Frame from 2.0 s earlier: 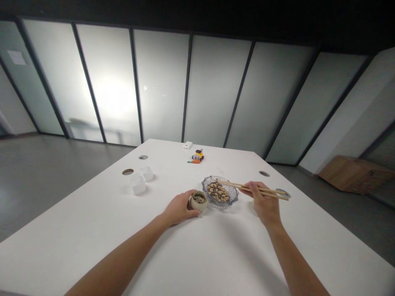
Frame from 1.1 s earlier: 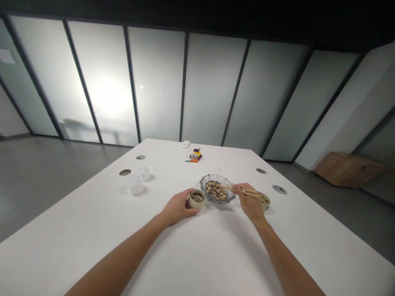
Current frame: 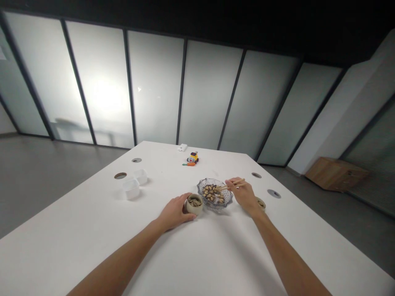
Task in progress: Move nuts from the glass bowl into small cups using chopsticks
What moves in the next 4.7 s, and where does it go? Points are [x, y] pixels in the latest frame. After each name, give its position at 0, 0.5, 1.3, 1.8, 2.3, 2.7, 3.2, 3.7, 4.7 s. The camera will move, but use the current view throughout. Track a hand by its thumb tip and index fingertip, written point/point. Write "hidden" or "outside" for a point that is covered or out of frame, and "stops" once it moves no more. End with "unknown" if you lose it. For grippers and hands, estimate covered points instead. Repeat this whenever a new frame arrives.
wooden chopsticks: [232, 185] [240, 188] [237, 188] [232, 186] [240, 191] [245, 188] [236, 186] [237, 188] [239, 189]
right hand: [226, 179]/[227, 184] [238, 181]/[235, 187] [233, 179]/[233, 188] [230, 180]/[230, 185] [231, 186]/[233, 190] [240, 182]/[240, 186] [228, 179]/[229, 187] [230, 184]/[228, 186] [236, 184]/[233, 188]

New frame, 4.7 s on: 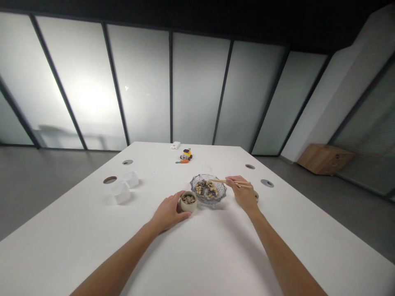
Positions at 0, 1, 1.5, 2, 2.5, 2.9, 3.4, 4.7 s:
wooden chopsticks: [231, 183] [274, 194] [277, 204] [278, 201] [281, 205] [282, 202] [240, 183] [226, 191]
beige ceramic cup of dark seeds: [188, 202] [197, 202] [247, 201] [253, 199] [246, 193] [241, 192] stops
small translucent plastic cup: [121, 194] [121, 194] [121, 194] [121, 194] [121, 194] [121, 194] [121, 194] [185, 202]
left hand: [188, 215]/[187, 195] [192, 211]/[191, 193] [244, 213]/[239, 195] [249, 206]/[244, 194] [243, 200]/[240, 186] [191, 187]/[192, 176] [131, 192]/[123, 180] [187, 212]/[183, 190]
right hand: [227, 178]/[225, 182] [245, 185]/[247, 186] [248, 191]/[249, 188] [252, 187]/[252, 183] [255, 188]/[255, 185] [262, 185]/[262, 185] [247, 171]/[235, 172] [223, 187]/[222, 191]

